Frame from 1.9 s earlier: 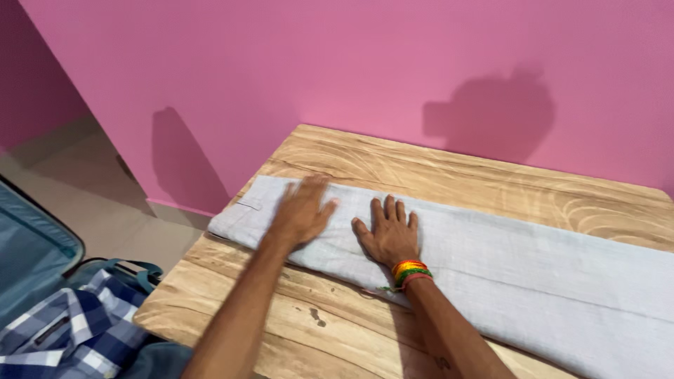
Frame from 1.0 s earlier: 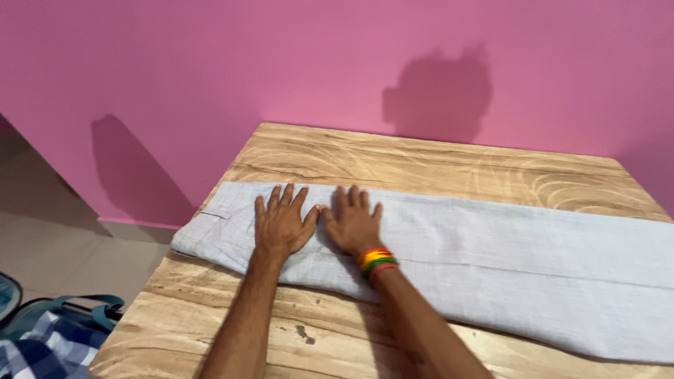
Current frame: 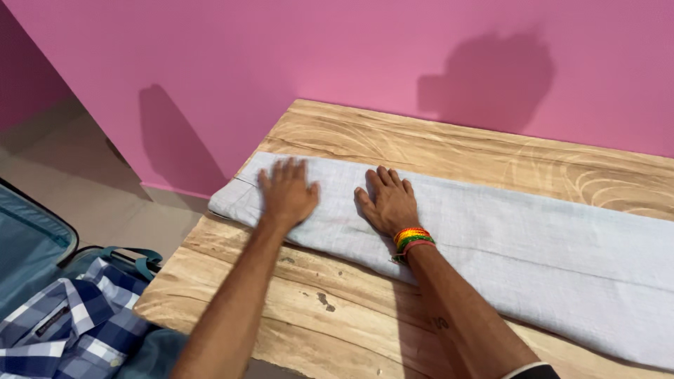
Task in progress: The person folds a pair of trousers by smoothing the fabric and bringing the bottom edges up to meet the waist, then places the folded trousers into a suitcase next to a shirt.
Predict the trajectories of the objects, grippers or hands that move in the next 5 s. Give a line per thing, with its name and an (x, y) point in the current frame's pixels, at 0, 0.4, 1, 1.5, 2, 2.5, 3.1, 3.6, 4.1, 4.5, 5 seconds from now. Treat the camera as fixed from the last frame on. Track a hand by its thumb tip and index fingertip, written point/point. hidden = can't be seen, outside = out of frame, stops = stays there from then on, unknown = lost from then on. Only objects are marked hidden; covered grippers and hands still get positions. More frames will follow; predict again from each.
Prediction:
left hand: (315, 185)/(301, 160) (356, 195)/(344, 172) (418, 195)/(408, 166) (420, 193)/(408, 170) (424, 195)/(408, 172) (478, 207)/(468, 182) (460, 202)/(444, 178) (450, 203)/(434, 179) (545, 217)/(530, 194) (549, 221)/(530, 192) (549, 221)/(545, 195)
right hand: (359, 193)/(371, 173) (363, 197)/(377, 174) (433, 206)/(450, 186) (422, 196)/(438, 179) (480, 208)/(500, 188) (495, 215)/(513, 194) (469, 204)/(484, 184) (549, 217)/(566, 200) (551, 218)/(557, 200) (602, 226)/(623, 208) (556, 213)/(561, 194)

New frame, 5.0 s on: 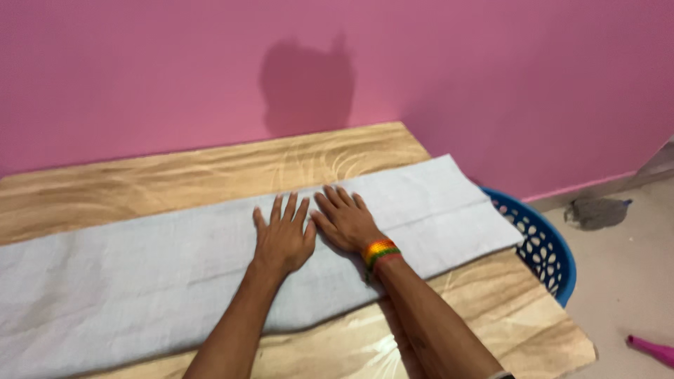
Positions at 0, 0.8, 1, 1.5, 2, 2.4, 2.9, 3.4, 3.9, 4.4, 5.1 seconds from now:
left hand: (312, 225)/(304, 199) (321, 216)/(305, 198) (330, 212)/(310, 195) (341, 212)/(325, 188) (340, 211)/(332, 186) (340, 208)/(336, 187) (345, 221)/(339, 205) (339, 240)/(329, 217) (287, 261)/(272, 234) (277, 274)/(264, 255) (315, 224)/(301, 205)
right hand: (316, 214)/(320, 192) (352, 218)/(360, 192) (395, 211)/(404, 189) (357, 209)/(363, 185) (415, 182)/(432, 164) (400, 211)/(409, 188) (378, 235)/(387, 208) (350, 244)/(351, 218) (331, 252)/(344, 224) (345, 265)/(353, 233) (400, 242)/(411, 214)

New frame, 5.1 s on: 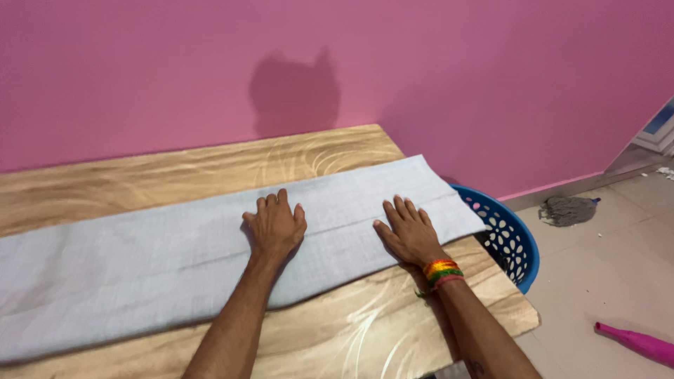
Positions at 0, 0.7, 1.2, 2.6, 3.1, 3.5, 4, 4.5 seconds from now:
light grey trousers: (216, 258) (216, 258) (216, 258) (232, 256) (219, 255) (186, 260) (143, 280) (150, 277)
left hand: (299, 213)/(285, 197) (309, 211)/(299, 189) (321, 213)/(304, 193) (378, 225)/(364, 198) (378, 224)/(355, 205) (332, 175)/(346, 192) (283, 238)/(269, 219) (287, 242)/(275, 197)
right hand: (377, 226)/(386, 202) (358, 197)/(369, 177) (372, 198)/(382, 178) (439, 188)/(444, 199) (413, 181)/(414, 171) (326, 202)/(331, 191) (341, 232)/(340, 209) (327, 254)/(332, 226)

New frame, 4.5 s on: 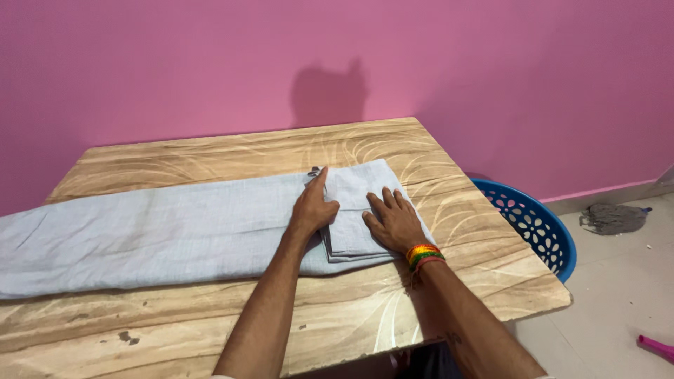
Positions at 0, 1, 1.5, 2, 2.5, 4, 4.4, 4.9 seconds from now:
light grey trousers: (221, 230) (235, 221) (249, 219) (246, 216) (252, 222) stops
left hand: (333, 206)/(323, 169) (334, 199)/(318, 168) (325, 184)/(318, 160) (334, 187)/(320, 159) (333, 192)/(319, 172) stops
right hand: (366, 217)/(371, 195) (372, 192)/(379, 183) (393, 181)/(393, 171) (391, 181)/(394, 169) (364, 194)/(370, 179) (354, 190)/(362, 174) (343, 181)/(355, 166) (360, 181)/(375, 162)

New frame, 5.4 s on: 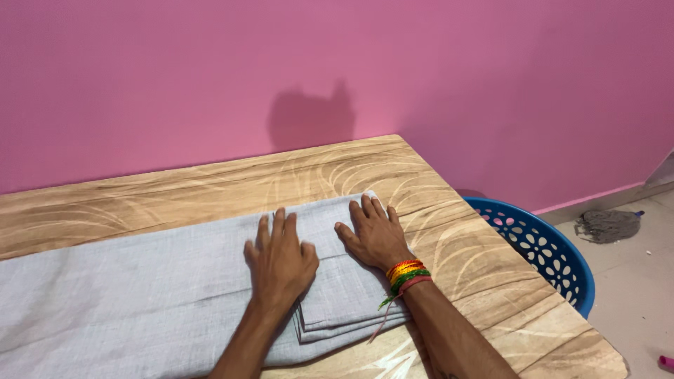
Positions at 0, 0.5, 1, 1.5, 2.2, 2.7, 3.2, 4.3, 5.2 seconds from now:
left hand: (308, 244)/(291, 217) (323, 230)/(302, 205) (322, 231)/(303, 208) (322, 231)/(304, 208) (312, 243)/(292, 218) (309, 246)/(290, 220) (305, 246)/(289, 221) (302, 251)/(288, 222) (318, 262)/(297, 235)
right hand: (338, 227)/(354, 201) (344, 223)/(360, 198) (335, 228)/(345, 204) (330, 230)/(338, 204) (334, 225)/(346, 200) (335, 225)/(349, 200) (335, 223)/(349, 200) (338, 222)/(351, 199) (368, 251)/(382, 223)

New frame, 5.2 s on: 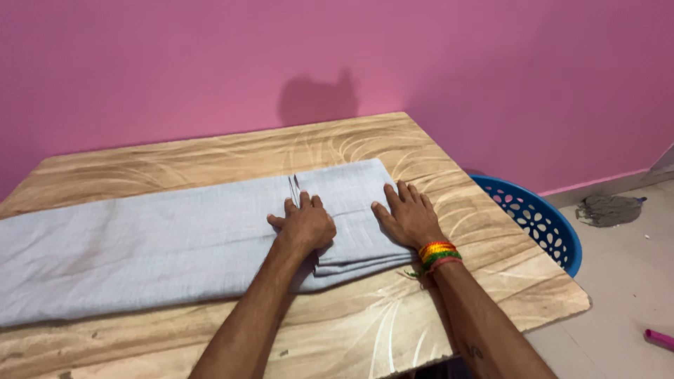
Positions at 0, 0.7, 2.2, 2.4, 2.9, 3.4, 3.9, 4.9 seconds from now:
light grey trousers: (216, 240) (216, 240) (201, 243) (185, 250) (143, 264) (135, 258) (125, 264) (204, 238)
left hand: (332, 215)/(313, 194) (344, 261)/(304, 221) (337, 230)/(316, 205) (338, 235)/(316, 209) (262, 185)/(295, 199) (233, 247)/(221, 217) (215, 267)/(207, 241) (295, 244)/(285, 213)
right hand: (375, 207)/(387, 185) (395, 216)/(408, 199) (408, 185)/(408, 198) (399, 181)/(399, 192) (279, 193)/(284, 176) (346, 232)/(341, 213) (306, 313)/(295, 252) (381, 248)/(367, 222)

